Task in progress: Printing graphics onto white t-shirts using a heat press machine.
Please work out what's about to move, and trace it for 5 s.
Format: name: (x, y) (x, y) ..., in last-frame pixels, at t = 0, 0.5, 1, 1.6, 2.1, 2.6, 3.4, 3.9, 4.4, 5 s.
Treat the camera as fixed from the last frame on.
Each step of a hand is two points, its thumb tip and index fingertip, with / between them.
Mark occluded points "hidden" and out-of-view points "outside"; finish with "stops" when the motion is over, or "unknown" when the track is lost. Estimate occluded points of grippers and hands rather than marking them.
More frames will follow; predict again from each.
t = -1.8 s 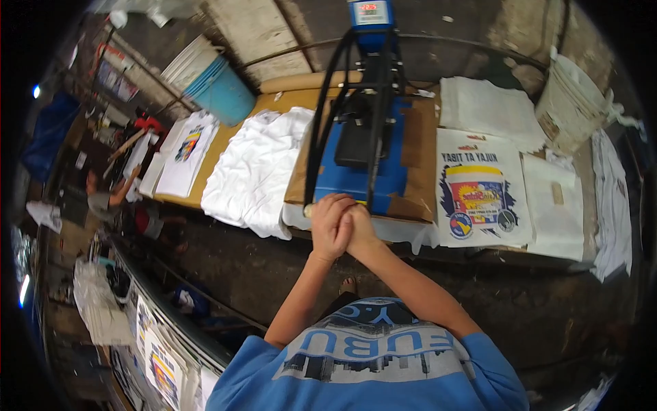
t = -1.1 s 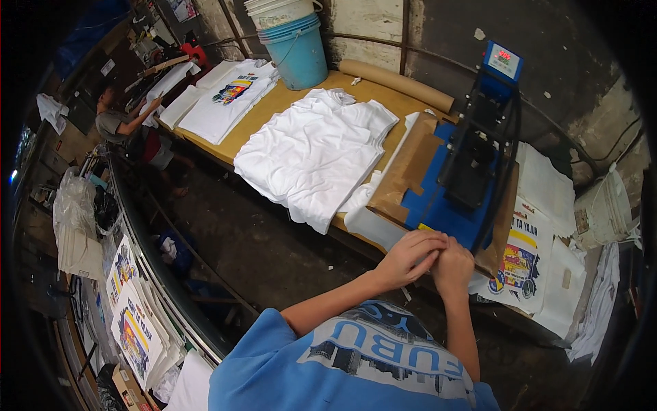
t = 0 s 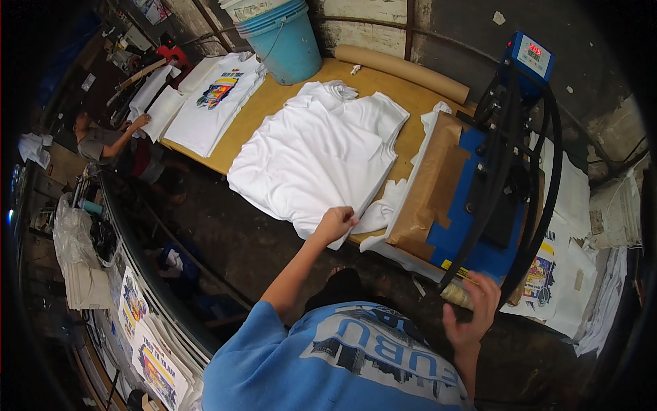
plain white t-shirt: (318, 159) (241, 163) (226, 179) (233, 181) (209, 165) (198, 136) (228, 137) (232, 109) (210, 121) (211, 186)
left hand: (356, 221)/(349, 219) (240, 239)/(236, 237) (157, 171)/(162, 173) (142, 205)/(145, 206) (152, 188)/(156, 186) (106, 125)/(102, 112) (153, 92)/(155, 81) (147, 74)/(147, 64) (129, 88)/(131, 83) (168, 117)/(172, 116)
right hand: (448, 298)/(470, 280) (327, 222)/(326, 191) (278, 159)/(279, 150) (279, 141)/(285, 133) (280, 99)/(279, 100) (352, 62)/(339, 52) (518, 126)/(503, 95) (497, 106)/(521, 81) (522, 178)/(549, 150) (426, 220)/(431, 214)

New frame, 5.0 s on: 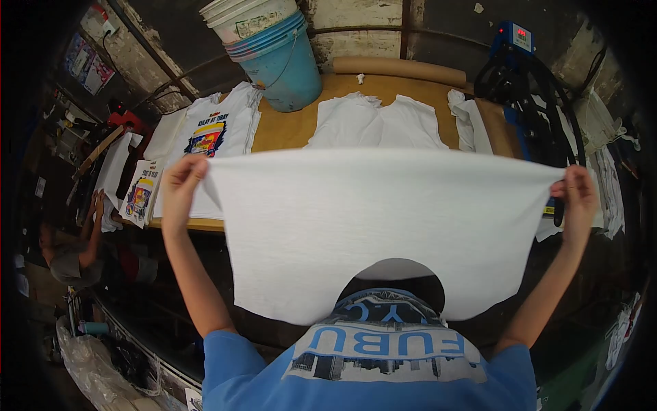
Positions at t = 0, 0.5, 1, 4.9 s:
plain white t-shirt: (380, 226) (376, 204) stops
left hand: (204, 163)/(208, 162) (283, 170)/(281, 171) (309, 185)/(304, 170) unknown
right hand: (570, 173)/(566, 169) (473, 165)/(471, 166) (468, 196)/(474, 192) (454, 206)/(455, 183)

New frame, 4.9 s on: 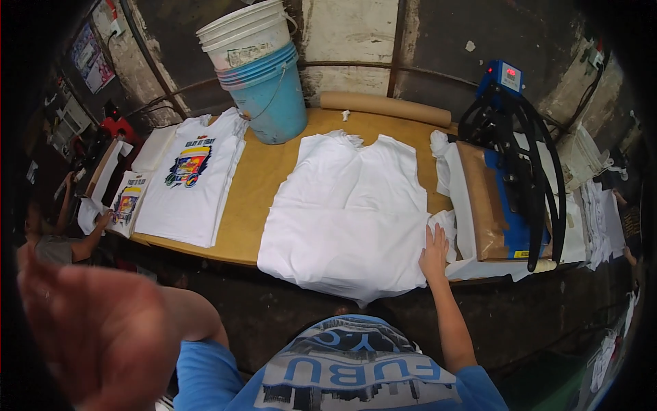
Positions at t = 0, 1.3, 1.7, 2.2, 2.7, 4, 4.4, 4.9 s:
colorful printed transfer sheet: hidden (548, 230) (548, 230) (548, 230) (548, 230) (534, 231) (532, 233) (535, 246)
right hand: (427, 250)/(431, 228) (468, 324)/(471, 316) (538, 304)/(541, 294) (528, 267)/(531, 256) (520, 270)/(522, 267) (538, 268)/(535, 275) (539, 268)/(537, 274) (540, 278)/(536, 283)

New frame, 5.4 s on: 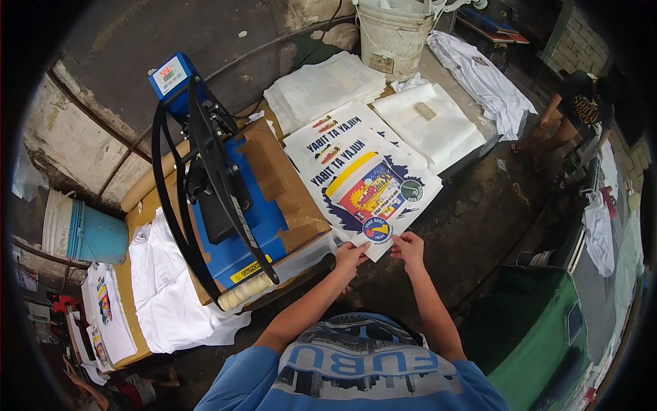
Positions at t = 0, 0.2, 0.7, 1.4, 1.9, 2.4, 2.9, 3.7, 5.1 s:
colorful printed transfer sheet: (368, 191) (364, 188) (357, 185) (362, 181) (377, 175) (374, 178) (369, 164) (363, 173) (363, 173)
colorful printed transfer sheet: (361, 185) (360, 185) (355, 182) (359, 178) (350, 185) (348, 186) (342, 187) hidden hidden
left hand: (368, 243)/(364, 241) (361, 236)/(359, 234) (357, 234)/(357, 235) (359, 230)/(362, 234) (368, 235)/(373, 236) (359, 238)/(363, 236) (348, 263)/(354, 268) (220, 316)/(212, 311) (278, 274)/(252, 253)
right hand: (393, 234)/(394, 238) (401, 223)/(398, 227) (393, 225)/(394, 226) (387, 218)/(392, 226) (405, 210)/(403, 218) (401, 222)/(399, 224) (394, 207)/(394, 210) (257, 300)/(230, 281) (272, 276)/(270, 264)

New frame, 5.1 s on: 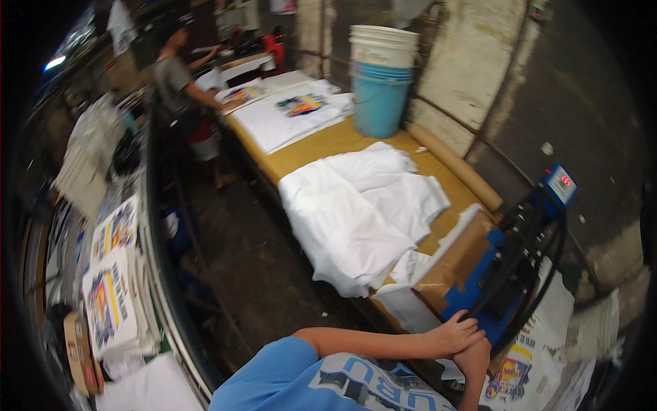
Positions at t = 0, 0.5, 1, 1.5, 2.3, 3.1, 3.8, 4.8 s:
blue heat press with lever handle: (503, 279) (500, 283) (496, 285) (497, 279) (497, 277) (497, 280) (486, 284) (516, 279)
left hand: (458, 351)/(481, 332) (454, 346)/(475, 331) (456, 348)/(475, 333) (455, 349)/(478, 331) (453, 341)/(474, 331) (447, 345)/(473, 336) (440, 342)/(441, 338) (476, 210)/(481, 194)
right hand: (452, 345)/(462, 340) (451, 346)/(458, 343) (451, 345)/(456, 344) (453, 342)/(460, 341) (450, 340)/(456, 341) (452, 348)/(460, 342) (443, 358)/(448, 354) (582, 323)/(603, 300)

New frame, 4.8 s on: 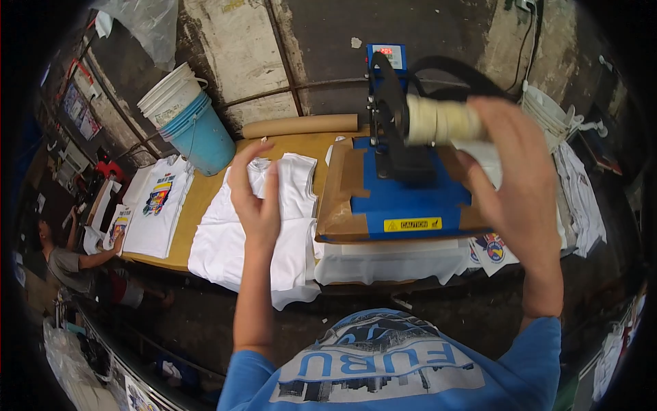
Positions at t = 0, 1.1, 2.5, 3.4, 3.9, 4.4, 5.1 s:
blue heat press with lever handle: (402, 170) (395, 126) stops
white transfer sheet with faded print: hidden (391, 217) (438, 226) (503, 239) (530, 206) (534, 204) (526, 211)
small beige block: (534, 199) (534, 199) (534, 199) (534, 199) (524, 199) (584, 206) (536, 207)
left hand: (284, 171)/(276, 155) (297, 270)/(297, 272) (466, 286)/(464, 287) (494, 272)/(493, 270) (516, 200)/(514, 198) (522, 230)/(519, 224) (523, 266)/(521, 268)
right hand: (485, 160)/(483, 118) (469, 267)/(471, 264) (497, 238)/(480, 250) (538, 240)/(536, 236) (517, 207)/(519, 195) (579, 209)/(581, 206) (531, 212)/(531, 201)

